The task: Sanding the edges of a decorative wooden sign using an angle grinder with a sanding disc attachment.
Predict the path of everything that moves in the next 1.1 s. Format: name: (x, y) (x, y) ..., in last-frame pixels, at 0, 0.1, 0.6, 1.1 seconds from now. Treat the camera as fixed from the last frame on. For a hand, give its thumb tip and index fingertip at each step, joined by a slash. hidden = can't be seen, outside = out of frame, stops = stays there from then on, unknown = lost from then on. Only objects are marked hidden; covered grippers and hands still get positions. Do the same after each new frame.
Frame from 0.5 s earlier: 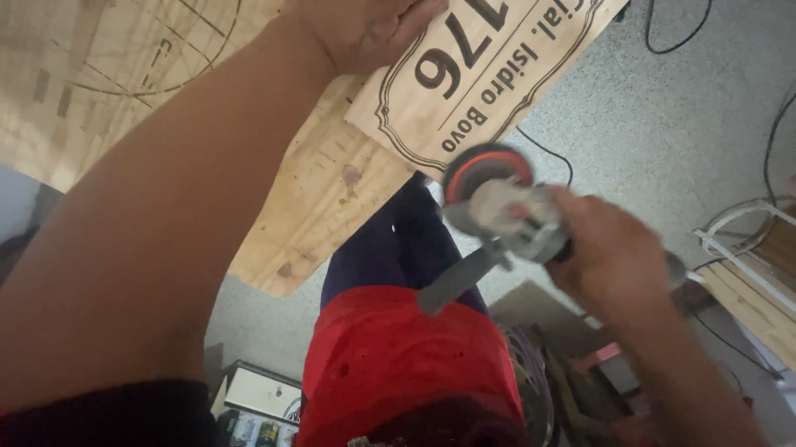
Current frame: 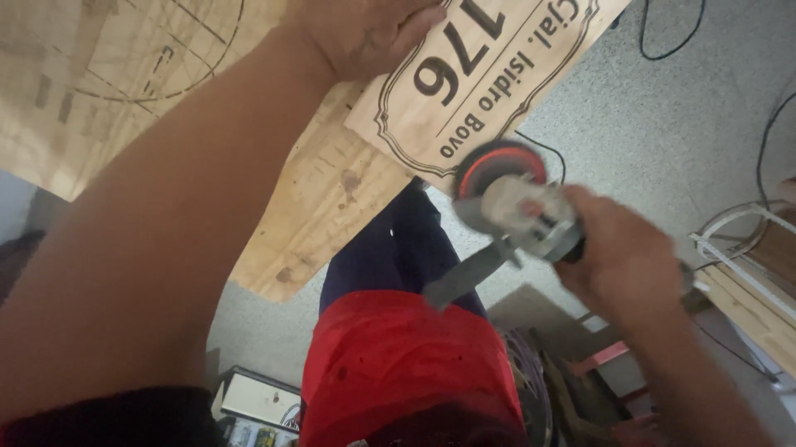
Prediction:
angle grinder with sanding disc: (527, 211) (508, 226) (532, 172) (534, 155)
right hand: (551, 252)/(550, 207) (537, 271)/(535, 225) (562, 220)/(559, 174) (567, 201)/(563, 157)

